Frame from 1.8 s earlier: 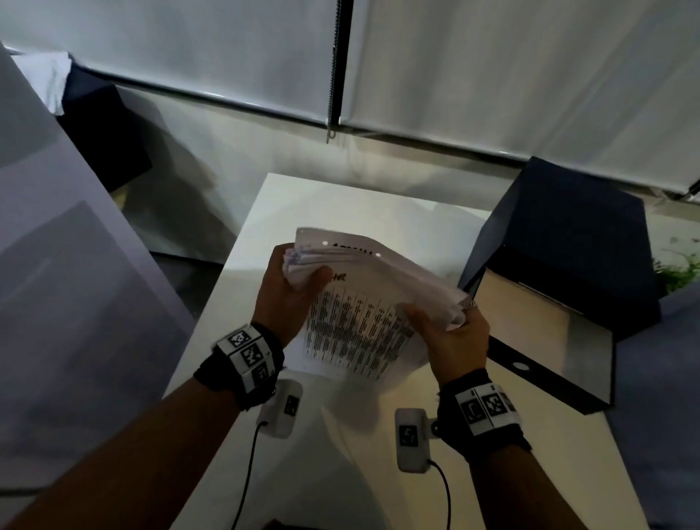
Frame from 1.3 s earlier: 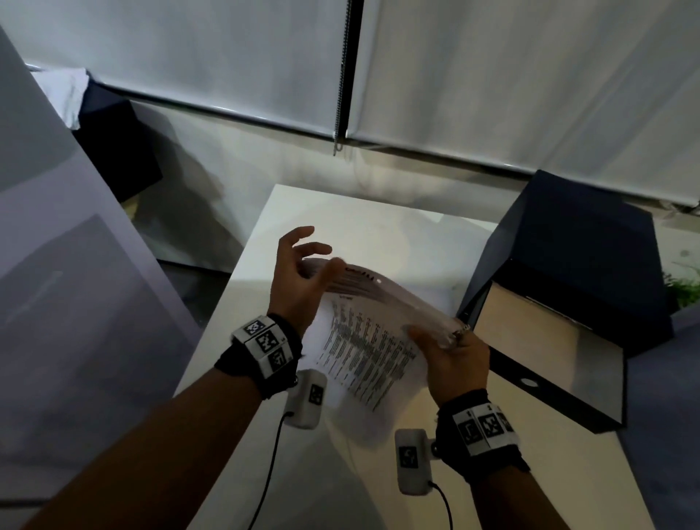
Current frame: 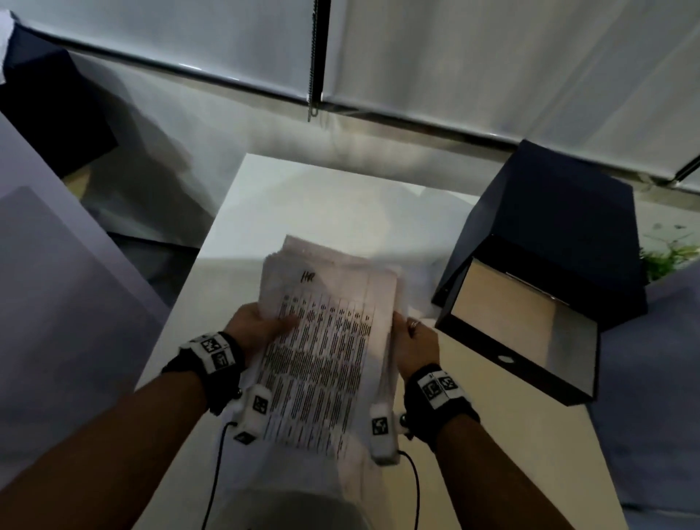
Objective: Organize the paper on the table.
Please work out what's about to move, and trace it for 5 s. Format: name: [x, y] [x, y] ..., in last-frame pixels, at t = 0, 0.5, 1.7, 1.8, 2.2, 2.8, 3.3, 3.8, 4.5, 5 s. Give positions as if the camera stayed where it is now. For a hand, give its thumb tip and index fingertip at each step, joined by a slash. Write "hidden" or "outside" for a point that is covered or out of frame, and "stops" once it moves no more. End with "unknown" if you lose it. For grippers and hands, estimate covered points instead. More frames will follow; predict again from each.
stack of printed papers: [317, 361] [309, 399] [298, 403] [301, 404] [306, 401] [311, 399] [326, 283] [330, 307] [324, 304] [326, 316]
left hand: [297, 320]/[289, 320] [291, 350]/[262, 344] [281, 349]/[261, 328] [275, 350]/[258, 331] [275, 349]/[247, 331] [290, 338]/[270, 339] [279, 261]/[280, 249] [288, 276]/[258, 245] [266, 212]/[277, 224] [246, 215]/[259, 229]
right hand: [397, 313]/[395, 334] [370, 356]/[369, 362] [341, 363]/[336, 368] [347, 365]/[344, 366] [375, 334]/[379, 334] [350, 344]/[367, 323] [377, 288]/[386, 279] [392, 264]/[419, 250] [371, 277]/[420, 249] [374, 284]/[385, 271]

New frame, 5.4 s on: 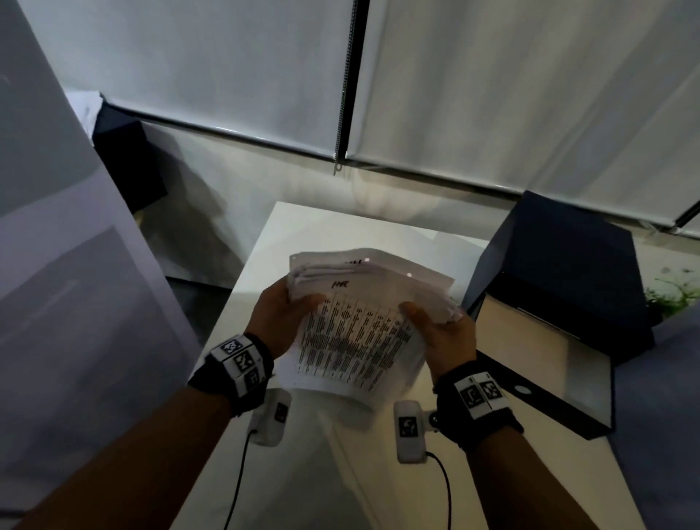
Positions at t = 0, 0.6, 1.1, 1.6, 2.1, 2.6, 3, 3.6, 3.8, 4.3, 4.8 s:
stack of printed papers: [359, 328] [362, 339] [361, 339] [363, 333] [366, 333] [366, 343] [380, 311] [370, 337] [368, 335] [368, 341] [382, 337]
left hand: [320, 295]/[320, 280] [342, 328]/[335, 305] [343, 321]/[336, 296] [329, 297]/[326, 284] [332, 240]/[321, 245] [337, 271]/[320, 245] [348, 274]/[342, 265] [327, 316]/[317, 306] [304, 312]/[314, 307] [302, 328]/[308, 321] [317, 357]/[318, 291]
right hand: [405, 307]/[414, 297] [432, 280]/[434, 285] [434, 281]/[434, 283] [405, 316]/[416, 302] [399, 334]/[409, 318] [408, 324]/[419, 322] [433, 294]/[443, 298] [403, 350]/[424, 330] [407, 341]/[420, 324] [405, 342]/[417, 322] [415, 342]/[427, 323]

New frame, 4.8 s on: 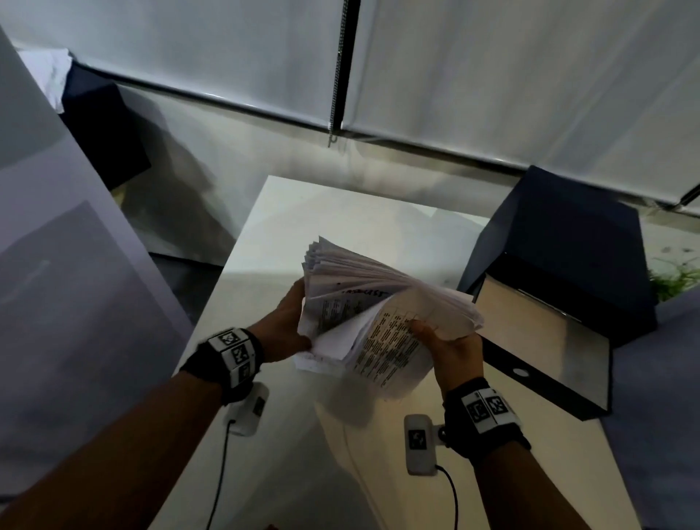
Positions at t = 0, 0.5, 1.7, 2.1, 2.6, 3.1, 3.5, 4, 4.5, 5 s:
stack of printed papers: [378, 321] [375, 307] [373, 322] [375, 321] [362, 329] [359, 330] [355, 327] [364, 335] [361, 318] [364, 325]
left hand: [311, 341]/[311, 273] [328, 279]/[323, 255] [347, 291]/[336, 271] [340, 285]/[338, 270] [325, 255]/[313, 253] [308, 250]/[308, 248] [307, 244]/[310, 251] [335, 304]/[335, 286] [332, 297]/[313, 280] [326, 274]/[318, 268]
right hand: [412, 326]/[425, 307] [421, 306]/[431, 294] [471, 267]/[471, 265] [420, 308]/[438, 296] [405, 331]/[431, 302] [398, 328]/[425, 298] [397, 328]/[412, 309] [407, 319]/[421, 307] [397, 340]/[405, 323] [405, 323]/[422, 306]

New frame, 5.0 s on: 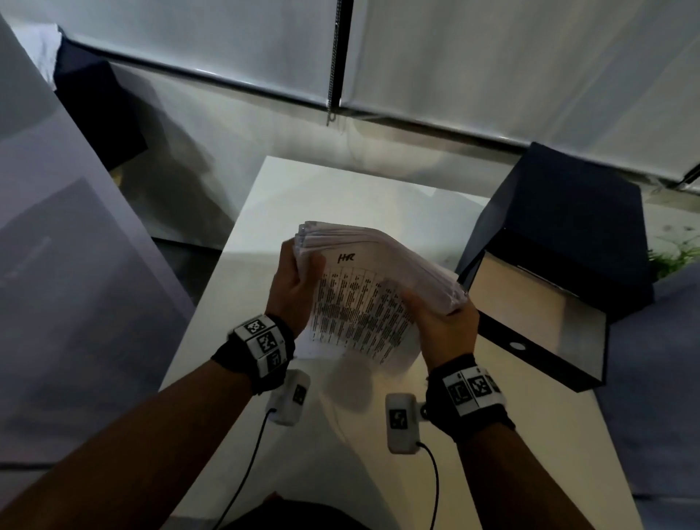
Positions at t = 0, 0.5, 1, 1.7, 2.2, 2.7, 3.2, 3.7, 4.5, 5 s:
stack of printed papers: [363, 297] [363, 293] [365, 297] [365, 296] [375, 318] [371, 306] [364, 294] [368, 297] [364, 296] [362, 290]
left hand: [325, 246]/[318, 242] [310, 218]/[310, 206] [320, 204]/[321, 206] [326, 220]/[308, 205] [354, 294]/[345, 274] [343, 272]/[340, 257] [336, 283]/[319, 264] [343, 283]/[332, 265] [331, 255]/[328, 246] [336, 241]/[322, 224]
right hand: [403, 295]/[421, 278] [402, 303]/[423, 279] [397, 302]/[424, 272] [403, 295]/[414, 283] [439, 277]/[451, 273] [413, 298]/[452, 258] [407, 294]/[418, 278] [456, 255]/[457, 247] [407, 288]/[424, 270] [402, 284]/[411, 270]

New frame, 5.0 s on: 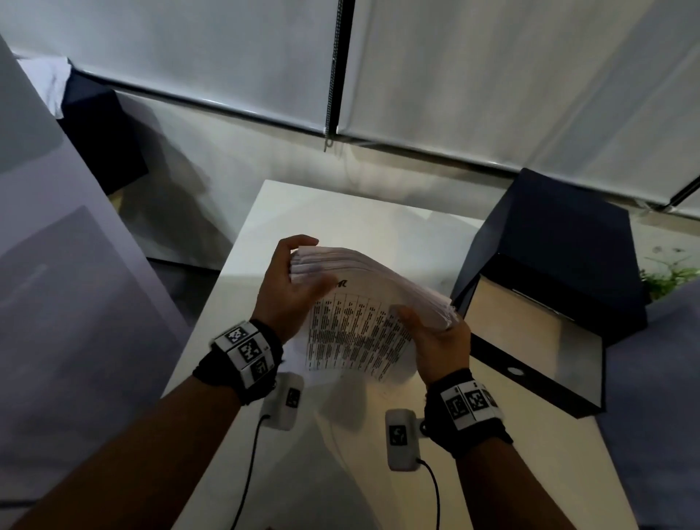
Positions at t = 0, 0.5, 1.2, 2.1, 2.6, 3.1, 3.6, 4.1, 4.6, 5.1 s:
stack of printed papers: [359, 317] [361, 331] [354, 308] [352, 261] [356, 312] [361, 326] stops
left hand: [333, 269]/[320, 252] [337, 319]/[324, 295] [349, 282]/[336, 278] [277, 295]/[294, 286] [307, 300]/[281, 256] [336, 313]/[327, 290] [331, 308]/[322, 272] [333, 308]/[325, 277] [335, 304]/[330, 274] [337, 302]/[331, 273]
right hand: [398, 311]/[407, 297] [394, 331]/[414, 308] [376, 288]/[391, 279] [403, 276]/[405, 270] [401, 313]/[409, 297] [404, 315]/[421, 293] [403, 318]/[446, 284] [451, 293]/[443, 290] [434, 286]/[436, 285] [442, 286]/[443, 290]

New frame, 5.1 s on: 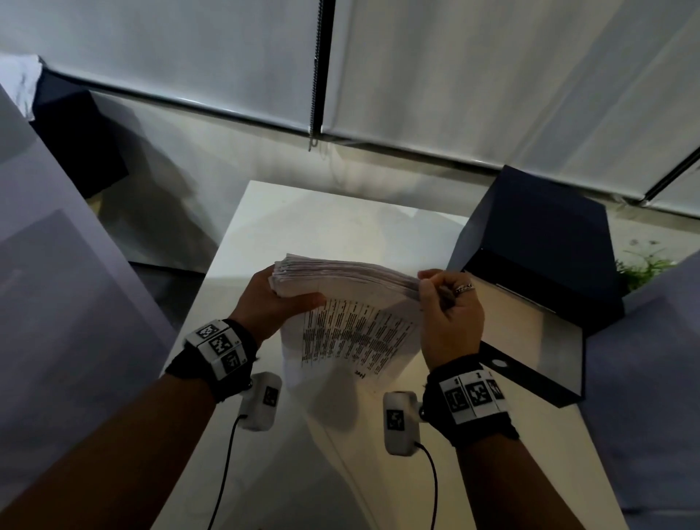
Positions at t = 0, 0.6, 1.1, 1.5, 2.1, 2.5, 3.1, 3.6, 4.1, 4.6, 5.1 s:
stack of printed papers: [350, 320] [350, 320] [347, 321] [341, 323] [339, 321] [342, 315] [342, 317] [343, 317] [340, 312] stops
left hand: [323, 300]/[317, 272] [312, 284]/[308, 275] [317, 301]/[293, 267] [294, 258]/[290, 257] [284, 251]/[283, 240] [283, 249]/[291, 249] [286, 250]/[297, 253] [288, 251]/[300, 257] [293, 252]/[294, 244] [284, 244]/[290, 242] [277, 238]/[292, 240]
right hand: [426, 281]/[427, 286] [403, 300]/[439, 278] [396, 297]/[421, 280] [424, 281]/[430, 268] [378, 304]/[409, 278] [422, 276]/[418, 268] [421, 270]/[437, 254] [429, 272]/[431, 253] [409, 270]/[422, 255] [372, 301]/[409, 269] [418, 278]/[410, 269]

